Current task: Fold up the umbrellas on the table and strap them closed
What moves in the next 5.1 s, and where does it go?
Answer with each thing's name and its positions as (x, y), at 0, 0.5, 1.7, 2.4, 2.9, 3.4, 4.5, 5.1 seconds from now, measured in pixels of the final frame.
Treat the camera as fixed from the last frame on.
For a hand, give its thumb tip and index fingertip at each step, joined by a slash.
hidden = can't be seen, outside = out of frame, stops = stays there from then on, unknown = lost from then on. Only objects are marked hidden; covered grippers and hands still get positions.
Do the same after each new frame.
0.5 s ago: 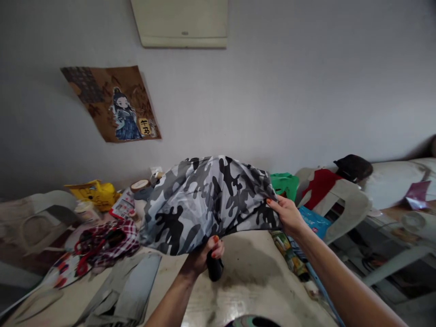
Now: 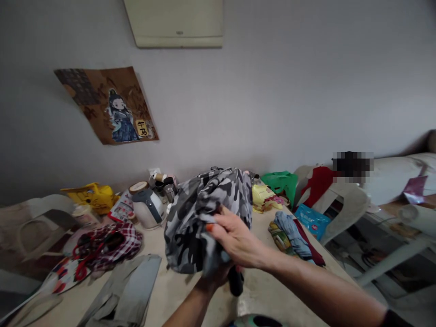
grey camouflage umbrella: (210, 213) (229, 214) (237, 217) (245, 235) (218, 220) (233, 222) (242, 225) (247, 234)
right hand: (211, 224)/(206, 236) (208, 261)/(194, 244) (208, 222)/(201, 222) (228, 215)/(230, 210) (250, 212)/(252, 208) (233, 213)/(246, 202) (242, 208)/(248, 196) (252, 210)/(251, 206)

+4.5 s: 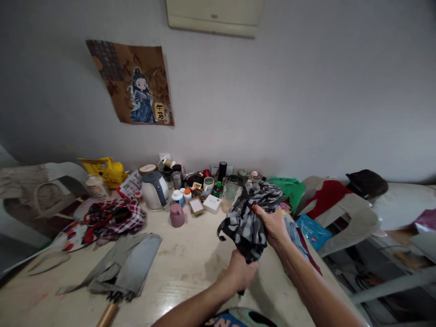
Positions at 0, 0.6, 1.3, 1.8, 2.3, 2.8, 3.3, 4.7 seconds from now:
grey camouflage umbrella: (249, 223) (255, 232) (265, 235) (255, 232) (258, 233) (259, 240) (257, 235) (260, 236)
left hand: (258, 264)/(257, 258) (266, 279)/(269, 275) (245, 268)/(247, 266) (248, 228)/(257, 222) (257, 229)/(264, 240) (255, 242)/(267, 254) (263, 247)/(260, 240) (248, 232)/(245, 222)
right hand: (253, 206)/(260, 196) (264, 210)/(262, 206) (268, 216)/(265, 210) (254, 221)/(250, 213) (254, 211)/(256, 202) (256, 209)/(254, 208) (248, 214)/(252, 211) (253, 215)/(258, 215)

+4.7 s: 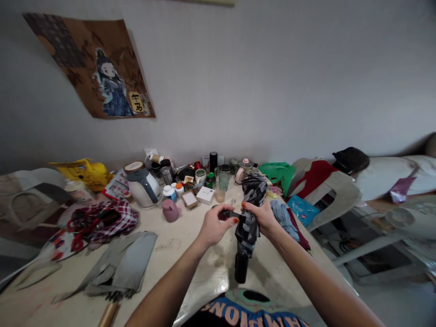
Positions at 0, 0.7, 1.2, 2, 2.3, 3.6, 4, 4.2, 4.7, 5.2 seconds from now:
grey camouflage umbrella: (249, 223) (244, 219) (241, 224) (234, 224) (233, 224) (229, 227) (236, 217) (239, 213) (239, 211) (245, 212)
left hand: (237, 220)/(235, 211) (249, 228)/(242, 225) (248, 232)/(247, 233) (244, 239)/(242, 237) (244, 243)/(240, 236) (239, 251)/(237, 239) (243, 238)/(239, 226) (244, 235)/(236, 222) (243, 233)/(234, 217) (245, 242)/(236, 220)
right hand: (242, 204)/(247, 203) (239, 201)/(245, 200) (239, 206)/(240, 204) (246, 238)/(246, 239) (249, 225)/(253, 229) (253, 231)/(256, 237) (252, 228)/(259, 237) (245, 229)/(245, 230) (242, 230)/(246, 236) (242, 231)/(242, 235)

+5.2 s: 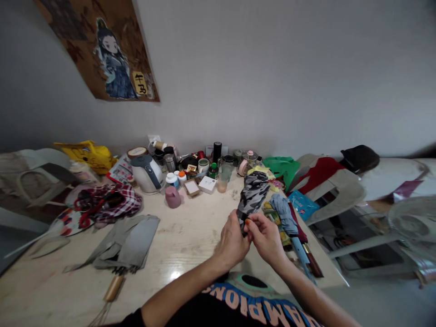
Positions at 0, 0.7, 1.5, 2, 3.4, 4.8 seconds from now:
grey camouflage umbrella: (250, 202) (251, 197) (252, 205) hidden (271, 238) (271, 238)
grey umbrella with black lining and wooden handle: (127, 245) (127, 245) (127, 245) (127, 245) (147, 259) (219, 232)
left hand: (247, 231)/(239, 210) (246, 233)/(243, 209) (245, 229)/(242, 217) (249, 226)/(247, 223) (130, 271)/(139, 246) (220, 226)/(220, 202)
right hand: (246, 221)/(245, 224) (253, 221)/(257, 225) (242, 214)/(239, 207) unknown

